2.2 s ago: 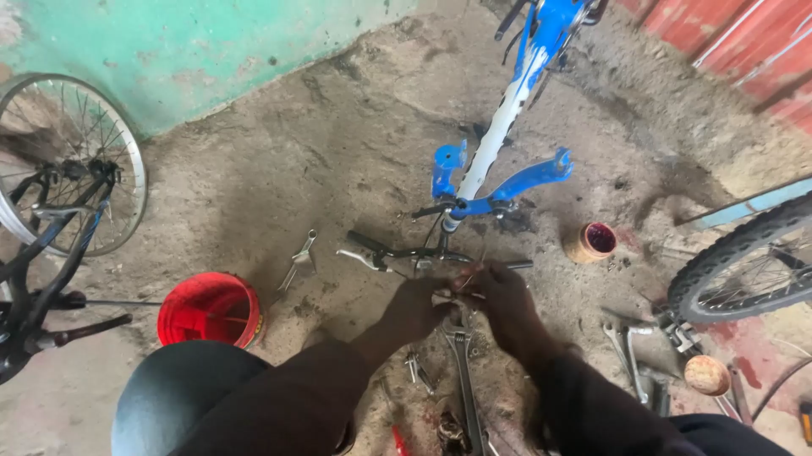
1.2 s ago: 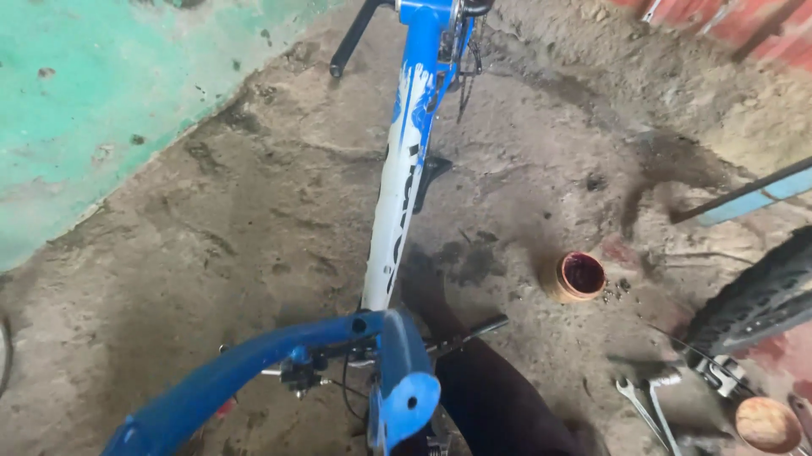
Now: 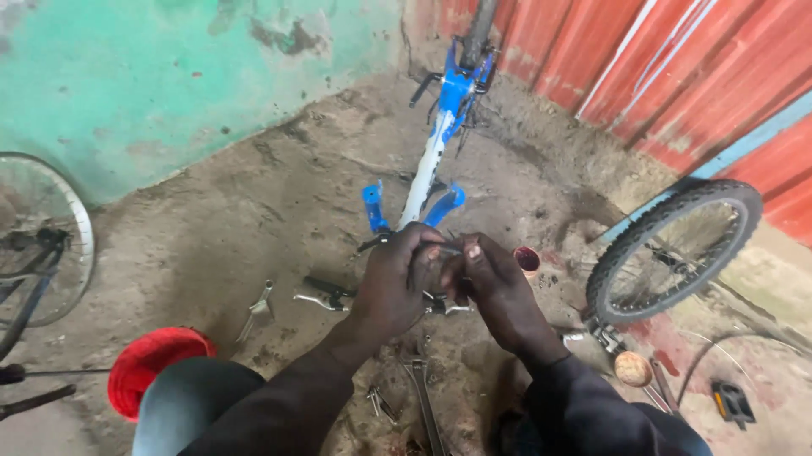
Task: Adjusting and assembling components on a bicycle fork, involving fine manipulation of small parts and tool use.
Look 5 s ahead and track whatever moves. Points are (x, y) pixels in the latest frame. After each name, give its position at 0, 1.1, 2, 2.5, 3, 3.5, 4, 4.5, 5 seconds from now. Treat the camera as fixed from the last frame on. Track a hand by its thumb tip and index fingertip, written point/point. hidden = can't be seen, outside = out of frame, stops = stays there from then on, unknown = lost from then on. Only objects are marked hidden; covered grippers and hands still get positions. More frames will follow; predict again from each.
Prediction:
small black brake arm with wire spring: (441, 248) (436, 264) (418, 289) (420, 286) (430, 278) (438, 276) (436, 276) (433, 281) (442, 287)
left hand: (439, 249)/(447, 248) (430, 255)/(430, 271) (400, 254)/(418, 274) (413, 274)/(424, 274) (419, 284)/(435, 276) (424, 284)/(443, 273) (423, 283)/(444, 274) (430, 288)/(437, 287) (441, 296)/(451, 294)
right hand: (472, 243)/(447, 252) (449, 250)/(447, 298) (433, 277)/(432, 281) (437, 282)/(438, 283) (446, 277)/(449, 278) (470, 269)/(469, 260) (464, 276)/(458, 267) (449, 277)/(443, 301) (452, 278)/(443, 306)

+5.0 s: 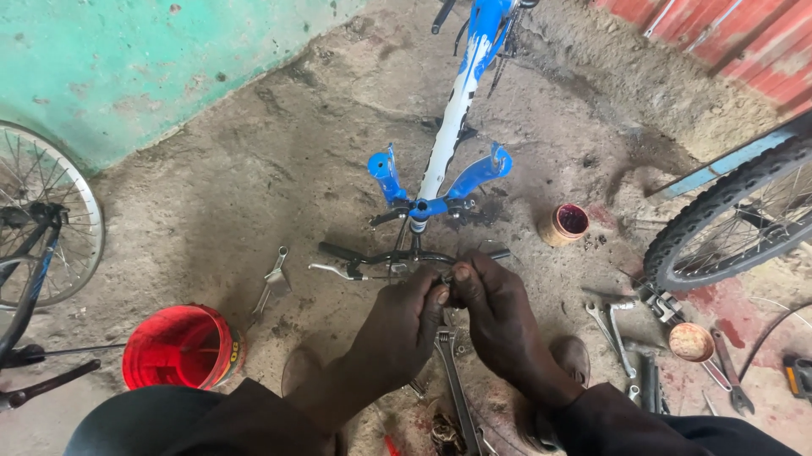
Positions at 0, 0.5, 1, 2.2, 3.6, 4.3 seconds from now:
small black brake arm with wire spring: (448, 281) (450, 277) (446, 273) (405, 256) (405, 247) (405, 245)
left hand: (446, 293)/(458, 288) (450, 295)/(457, 277) (440, 280)/(457, 272) (398, 265)/(403, 243) (394, 227)/(393, 221) (391, 223)/(383, 225)
right hand: (458, 271)/(450, 301) (470, 267)/(466, 294) (459, 274)/(466, 296) (435, 261)/(419, 278) (431, 246)/(434, 238) (426, 246)/(431, 244)

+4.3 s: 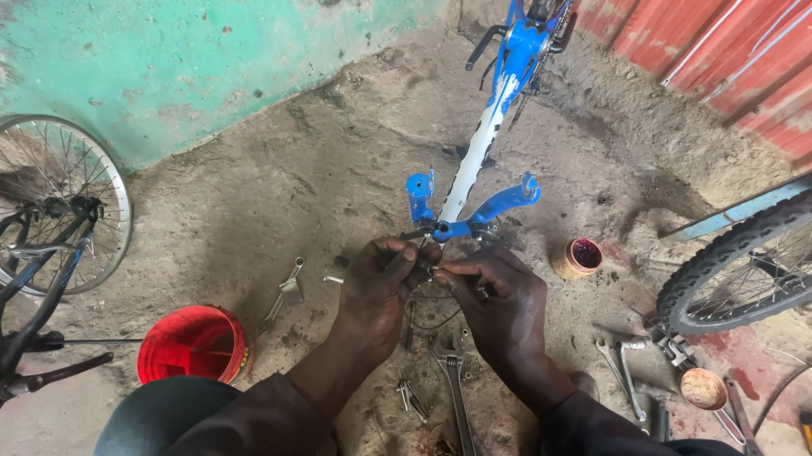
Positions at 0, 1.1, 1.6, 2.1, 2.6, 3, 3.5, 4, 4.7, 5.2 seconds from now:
small black brake arm with wire spring: (424, 266) (416, 272) (417, 228) (442, 246) (451, 249) (452, 251) (450, 258) (444, 259) stops
left hand: (412, 245)/(404, 246) (397, 275)/(398, 254) (429, 230)/(433, 207) (436, 257)/(448, 232) (450, 264)/(459, 243) (440, 268)/(455, 243) (449, 273)/(464, 249) (459, 274)/(463, 259) (445, 258)/(461, 255) (447, 257)/(455, 271)
right hand: (443, 268)/(449, 267) (444, 266)/(441, 256) (497, 212)/(493, 207) (495, 223)/(485, 238) (493, 231)/(489, 246) (489, 231)/(487, 249) (480, 236)/(479, 250) (474, 240)/(465, 238) (504, 220)/(498, 235) (462, 245)/(467, 262)

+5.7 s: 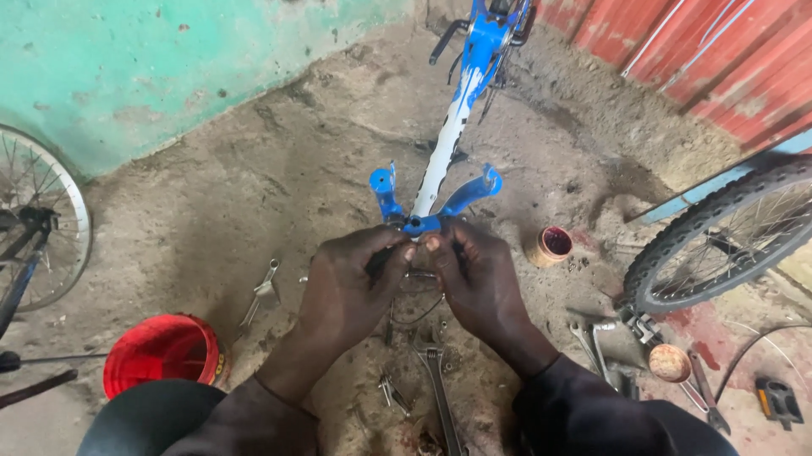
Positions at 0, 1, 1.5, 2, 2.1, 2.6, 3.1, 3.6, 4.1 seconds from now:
small black brake arm with wire spring: (396, 251) (397, 265) (410, 271) (388, 265) (383, 263) (401, 262) (400, 256) (393, 244) (400, 252)
left hand: (406, 243)/(408, 250) (386, 258)/(396, 277) (400, 269)/(415, 292) (404, 252)/(411, 275) (401, 249)/(409, 271) (410, 266)/(409, 264) (398, 258)/(403, 257) (393, 245)/(415, 235) (397, 251)/(419, 237)
right hand: (426, 233)/(432, 264) (417, 257)/(409, 271) (416, 262)/(424, 249) (441, 248)/(444, 246) (437, 256)/(440, 252) (427, 271)/(425, 274) (432, 267)/(424, 269) (434, 258)/(431, 251) (434, 264)/(426, 249)

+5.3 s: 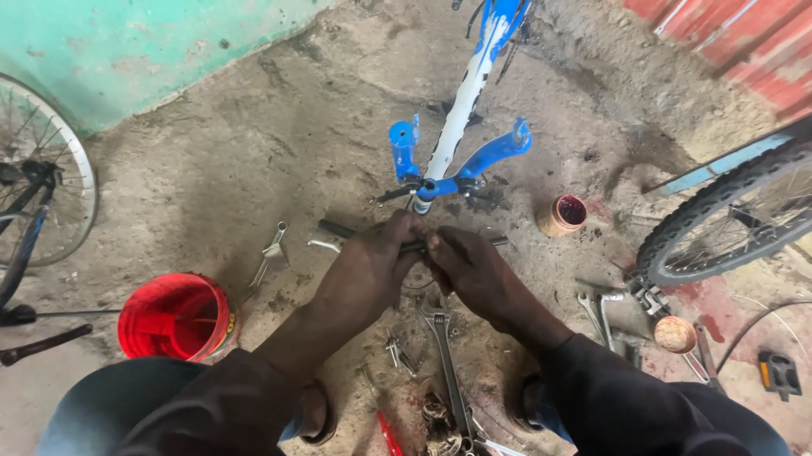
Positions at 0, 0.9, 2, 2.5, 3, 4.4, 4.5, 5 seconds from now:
small black brake arm with wire spring: (416, 243) (427, 238) (420, 241) (417, 240) (420, 253) (454, 221) (453, 216) (444, 256)
left hand: (420, 253)/(421, 229) (413, 221)/(425, 254) (409, 234)/(417, 230) (410, 226)/(411, 229) (411, 243)/(427, 261) (448, 223)/(440, 208) (450, 225)/(451, 202) (439, 222)/(482, 222)
right hand: (430, 237)/(432, 275) (438, 227)/(430, 273) (412, 263)/(434, 275) (423, 246)/(420, 268) (418, 266)/(437, 263) (482, 201)/(453, 252) (480, 202)/(452, 248) (451, 244)/(439, 277)

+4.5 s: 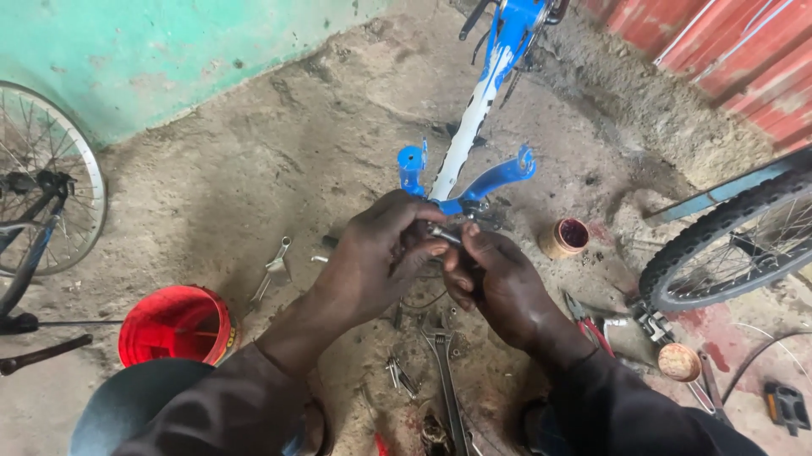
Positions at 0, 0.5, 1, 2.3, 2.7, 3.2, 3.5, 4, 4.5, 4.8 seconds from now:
small black brake arm with wire spring: (447, 236) (438, 276) (426, 249) (442, 246) (437, 233) (420, 226) (422, 226) (423, 237) (427, 244) (436, 245)
left hand: (444, 244)/(445, 222) (433, 243)/(475, 243) (429, 227)/(448, 239) (449, 246)/(442, 234) (420, 234)/(427, 219) (428, 225)/(426, 247) (426, 238)/(433, 253) (415, 235)/(422, 243) (419, 230)/(415, 252) (421, 233)/(418, 265)
right hand: (473, 222)/(446, 267) (445, 264)/(434, 297) (427, 255)/(423, 286) (440, 246)/(425, 243) (448, 243)/(440, 222) (463, 239)/(449, 240) (453, 244)/(435, 230) (446, 252)/(439, 242) (445, 257)/(430, 249) (452, 247)/(437, 253)

